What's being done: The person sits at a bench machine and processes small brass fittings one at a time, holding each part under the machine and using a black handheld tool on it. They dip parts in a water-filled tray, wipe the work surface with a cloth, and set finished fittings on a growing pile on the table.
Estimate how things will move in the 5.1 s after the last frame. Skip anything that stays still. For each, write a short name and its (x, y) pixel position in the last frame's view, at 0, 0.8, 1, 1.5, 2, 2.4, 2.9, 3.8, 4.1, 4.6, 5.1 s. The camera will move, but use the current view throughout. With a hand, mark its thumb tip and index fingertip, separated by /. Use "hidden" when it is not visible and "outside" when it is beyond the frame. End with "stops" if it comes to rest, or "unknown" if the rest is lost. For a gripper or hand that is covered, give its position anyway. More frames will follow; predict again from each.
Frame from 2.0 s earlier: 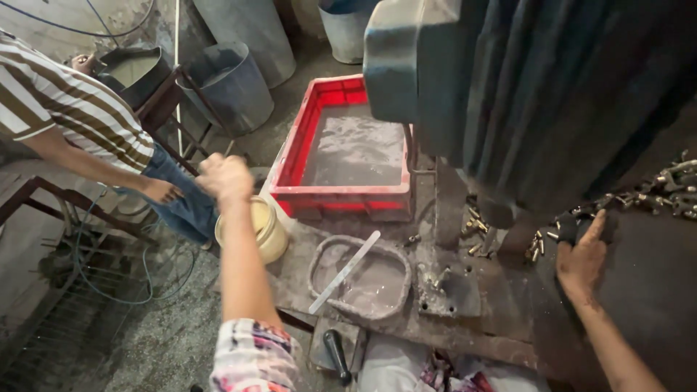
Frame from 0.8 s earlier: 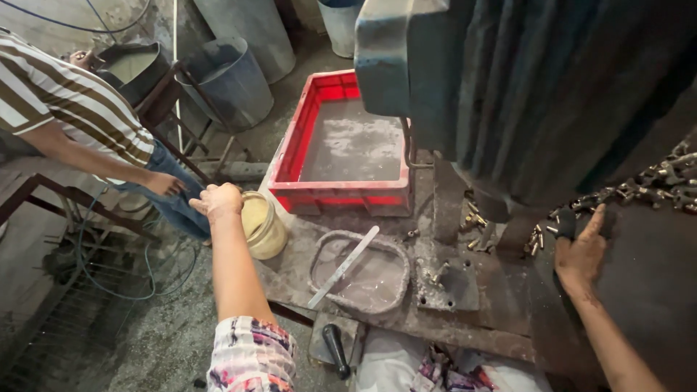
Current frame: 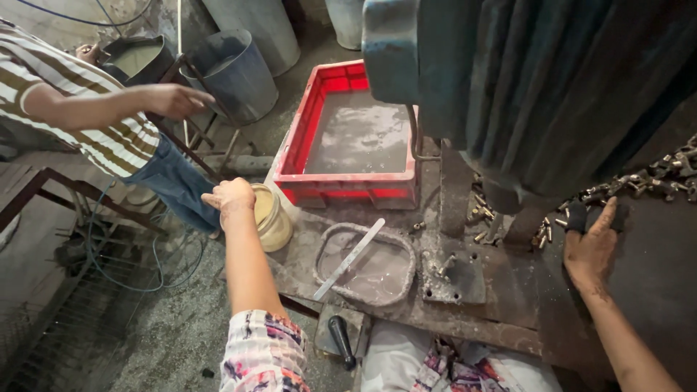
left hand: (240, 188)/(240, 188) (331, 185)/(326, 162) (353, 192)/(346, 167) (373, 189)/(353, 157) (412, 209)/(379, 171) (411, 281)/(398, 242) (408, 329)/(402, 292) (471, 333)/(464, 292) (524, 355)/(520, 318) (501, 372)/(496, 335) (503, 374)/(496, 335)
right hand: (574, 226)/(620, 198) (581, 233)/(622, 199) (582, 237)/(622, 206) (581, 236)/(626, 207) (580, 229)/(621, 205) (642, 241)/(685, 206) (590, 239)/(573, 201) (590, 210)/(580, 183) (608, 254)/(602, 226) (599, 214)/(603, 202) (569, 247)/(560, 221)

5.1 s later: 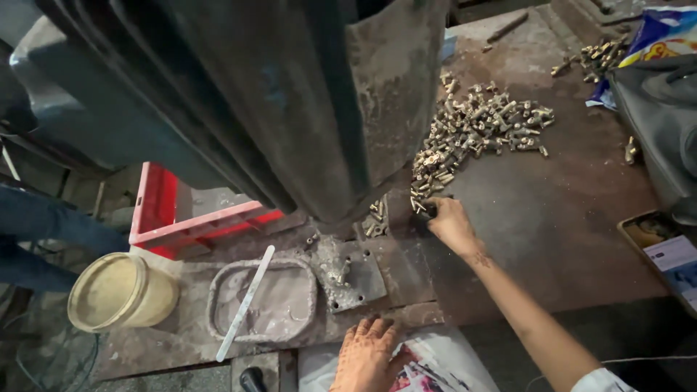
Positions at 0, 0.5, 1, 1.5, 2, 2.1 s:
left hand: (410, 361)/(397, 325) (408, 362)/(397, 330) (404, 367)/(393, 333) (404, 368)/(395, 335) (408, 367)/(399, 335) (417, 364)/(407, 336)
right hand: (436, 220)/(424, 199) (428, 213)/(425, 199) (438, 202)/(433, 191) (443, 210)/(429, 198) (485, 185)/(471, 160) (499, 194)/(490, 173)

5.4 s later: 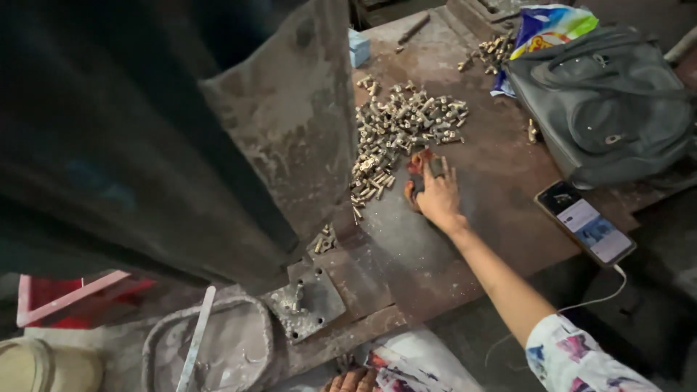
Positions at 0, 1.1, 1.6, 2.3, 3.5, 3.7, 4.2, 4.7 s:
orange and red cloth: (419, 172) (367, 214) (378, 245) (352, 266) (477, 385) (502, 285) (456, 360) (442, 227)
left hand: (373, 376)/(370, 366) outside/(385, 361) outside/(385, 377) (376, 321)/(371, 298) (324, 389)/(325, 360) (323, 386)/(323, 361) outside/(331, 367) (342, 388)/(342, 366)
right hand: (419, 179)/(429, 153) (388, 233)/(370, 207) (403, 261)/(381, 230) (369, 275)/(346, 251) (504, 391)/(466, 384) (539, 292)/(490, 281) (521, 388)/(474, 381) (468, 249)/(446, 228)

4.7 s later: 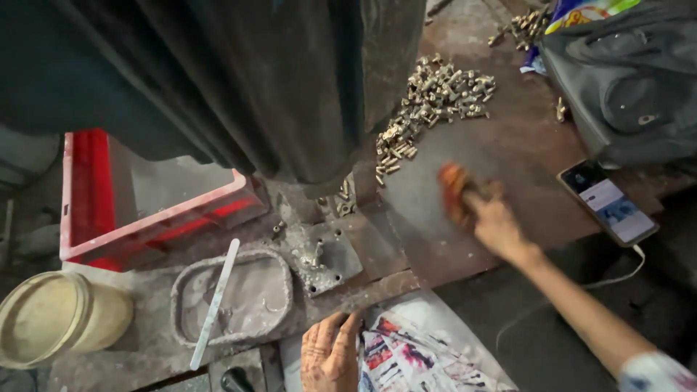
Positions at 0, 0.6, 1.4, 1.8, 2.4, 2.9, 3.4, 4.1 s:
orange and red cloth: (457, 193) (475, 156) (538, 266) (472, 166) (354, 217) (422, 270) (366, 250) (415, 240)
left hand: (352, 331)/(353, 310) (358, 329)/(363, 306) (354, 328)/(362, 304) (359, 331)/(365, 308) (358, 328)/(363, 305) (356, 325)/(362, 301) (360, 319)/(370, 295) (354, 322)/(358, 303)
right hand: (481, 216)/(461, 194) (478, 220)/(470, 175) (532, 283)/(555, 261) (462, 192)/(471, 171) (364, 256)/(347, 225) (457, 270)/(416, 242) (394, 280)/(372, 249) (430, 263)/(419, 235)

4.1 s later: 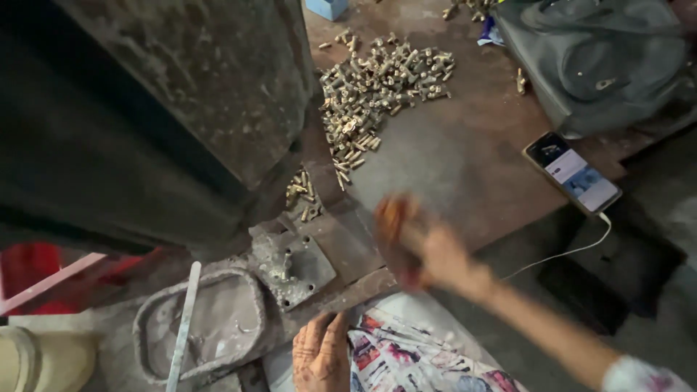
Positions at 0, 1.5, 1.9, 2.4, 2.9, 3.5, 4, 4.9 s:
orange and red cloth: (397, 234) (447, 211) (356, 196) (333, 148) (314, 108) stops
pile of small brass fittings: (376, 89) (376, 89) (376, 89) (376, 89) (376, 89) (375, 73) (367, 102) (370, 99)
left hand: (344, 331)/(344, 312) (412, 255)/(388, 211) (366, 226)/(355, 202) (305, 191)/(290, 158) (325, 154)/(290, 146) (314, 187)/(276, 189) (417, 195)/(359, 176) (444, 202)/(400, 163)
right hand: (415, 257)/(400, 230) (465, 239)/(444, 230) (461, 231)/(442, 217) (469, 212)/(436, 213) (464, 86)/(475, 52) (400, 69)/(391, 57) (405, 138)/(394, 126) (499, 68)/(493, 52)

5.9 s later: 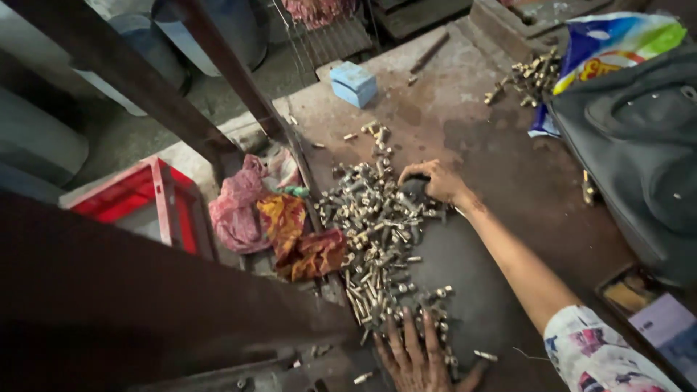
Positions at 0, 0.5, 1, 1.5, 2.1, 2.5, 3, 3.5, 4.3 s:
pile of small brass fittings: (376, 229) (388, 269) (391, 297) (391, 296) (396, 322) (391, 357) outside stops
left hand: (485, 359)/(424, 316) (483, 372)/(421, 317) outside/(381, 356) (380, 282)/(358, 267) (382, 301)/(367, 280) outside/(369, 373) outside outside outside
right hand: (411, 183)/(401, 179) (431, 274)/(424, 268) (442, 276)/(422, 256) outside/(445, 342) (414, 389)/(444, 336) (408, 391)/(448, 335) outside outside outside

